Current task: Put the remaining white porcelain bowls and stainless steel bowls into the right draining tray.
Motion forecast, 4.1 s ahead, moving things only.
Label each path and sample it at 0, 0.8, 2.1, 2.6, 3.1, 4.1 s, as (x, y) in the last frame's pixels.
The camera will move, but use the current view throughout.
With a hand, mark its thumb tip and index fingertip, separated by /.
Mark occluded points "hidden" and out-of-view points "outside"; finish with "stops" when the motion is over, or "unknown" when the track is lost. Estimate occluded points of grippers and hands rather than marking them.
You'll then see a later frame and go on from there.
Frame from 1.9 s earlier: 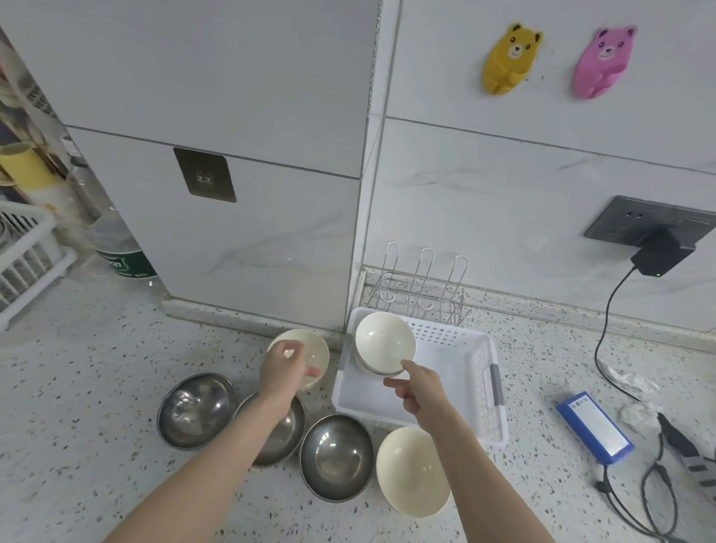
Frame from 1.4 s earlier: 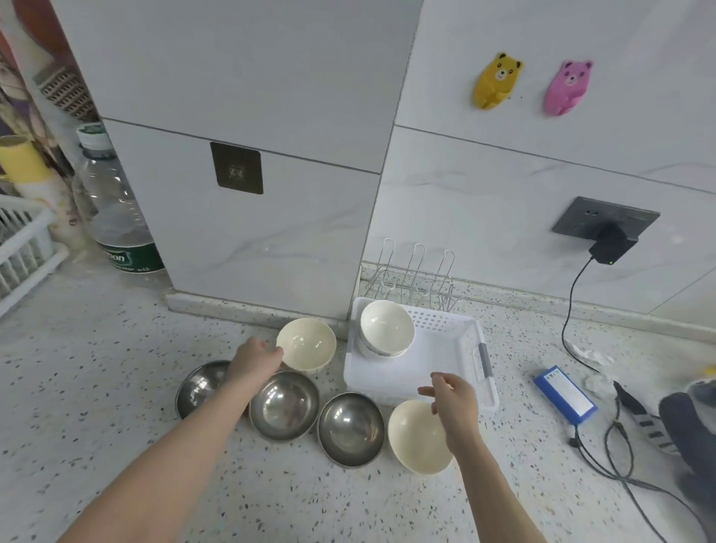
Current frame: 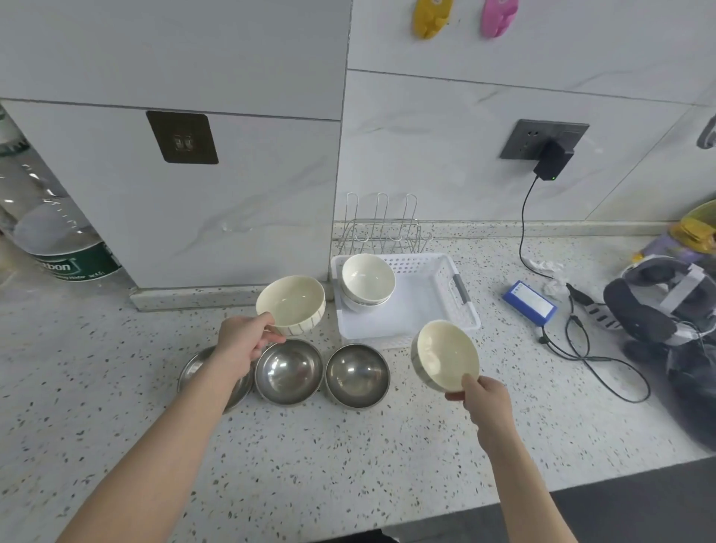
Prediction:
cream ribbed porcelain bowl: (291, 305) (369, 287) (424, 284) (422, 292) stops
cream ribbed porcelain bowl: (445, 356) (428, 281) (438, 271) (448, 262) (434, 271) (428, 273)
left hand: (269, 326)/(272, 328) (360, 307)/(362, 310) (416, 277)/(417, 287) (416, 287)/(411, 294) (408, 277)/(407, 292) (426, 296)/(418, 290)
right hand: (468, 382)/(457, 383) (448, 298)/(450, 284) (458, 286)/(452, 289) (465, 279)/(467, 285) (449, 281)/(449, 290) (445, 289)/(440, 297)

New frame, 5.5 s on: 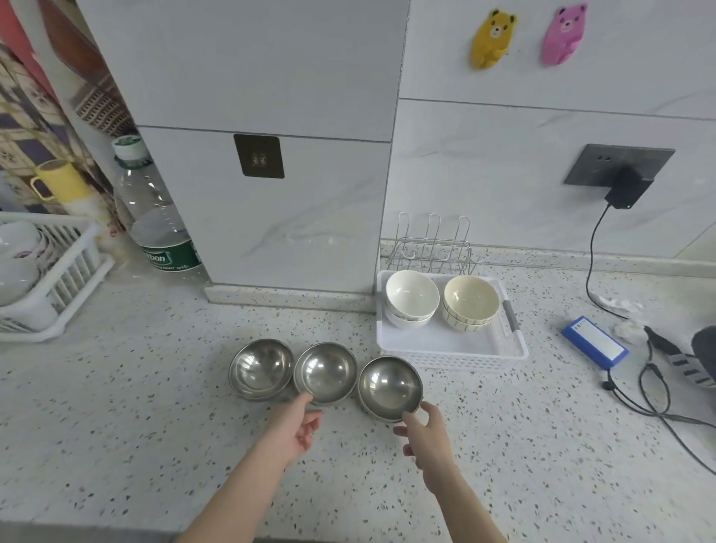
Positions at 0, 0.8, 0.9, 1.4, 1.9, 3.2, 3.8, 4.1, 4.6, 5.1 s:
stainless steel bowl: (389, 387) (405, 389) (412, 384) (505, 312) (514, 325) (475, 338) (481, 340) stops
stainless steel bowl: (326, 373) (334, 374) (339, 369) (375, 307) (400, 295) (395, 305) (402, 311) (411, 325) (420, 327) (427, 323)
left hand: (314, 400)/(319, 408) (317, 404)/(319, 397) (322, 399)/(324, 393) (360, 331)/(367, 328) (387, 311)/(391, 310) (381, 322)/(385, 322) (381, 318)/(384, 328) (386, 323)/(391, 336) (392, 305)/(393, 317) (421, 321)/(406, 310)
right hand: (406, 414)/(419, 401) (421, 415)/(428, 396) (429, 411)/(437, 393) (520, 341)/(548, 321) (547, 329)/(550, 312) (498, 330)/(495, 345) (447, 320)/(452, 291) (440, 332)/(439, 312) (442, 319)/(448, 317) (443, 310)/(449, 314)

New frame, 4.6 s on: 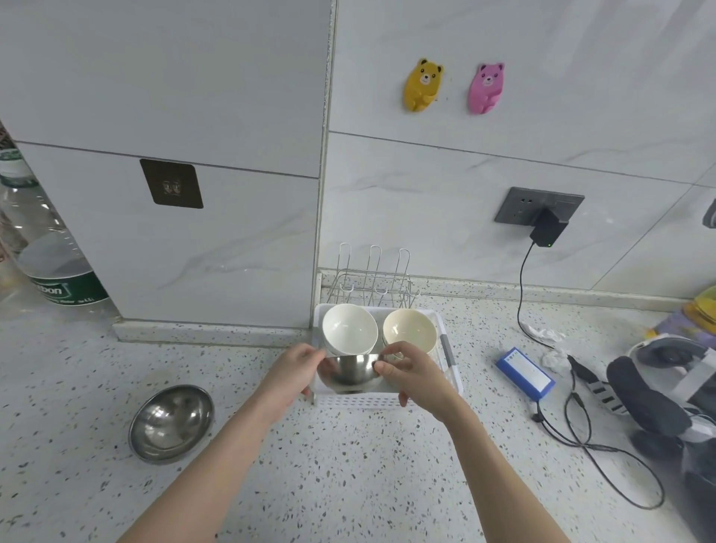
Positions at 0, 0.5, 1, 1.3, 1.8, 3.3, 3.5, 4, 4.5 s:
stainless steel bowl: (171, 423) (171, 423) (171, 423) (171, 423) (171, 423) (258, 383) (289, 372) (345, 345) (359, 325)
left hand: (324, 346)/(324, 359) (353, 363)/(340, 350) (344, 370)/(337, 352) (336, 372)/(338, 358) (304, 372)/(307, 353) (225, 397)/(232, 406) (260, 384)/(264, 394) (314, 338)/(318, 354) (337, 299)/(343, 306)
right hand: (374, 361)/(381, 358) (377, 351)/(384, 353) (358, 358)/(375, 358) (351, 367)/(371, 371) (357, 377)/(371, 358) (280, 396)/(279, 368) (318, 377)/(315, 357) (372, 350)/(374, 341) (392, 308)/(391, 318)

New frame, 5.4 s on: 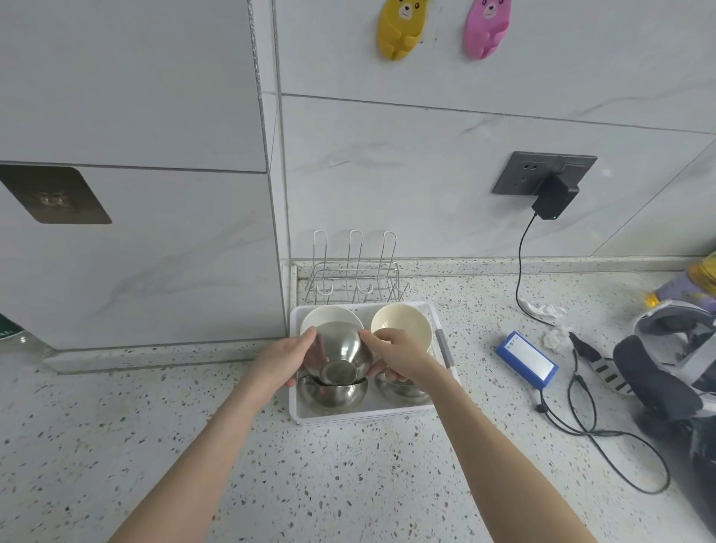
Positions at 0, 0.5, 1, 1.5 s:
stainless steel bowl: (338, 353) (336, 362) (336, 374) (332, 378)
left hand: (313, 325)/(316, 357) (323, 338)/(321, 336) (327, 366)/(325, 360) (331, 394)/(319, 357)
right hand: (358, 328)/(368, 353) (352, 344)/(361, 360) (345, 363)/(359, 365) (344, 391)/(352, 356)

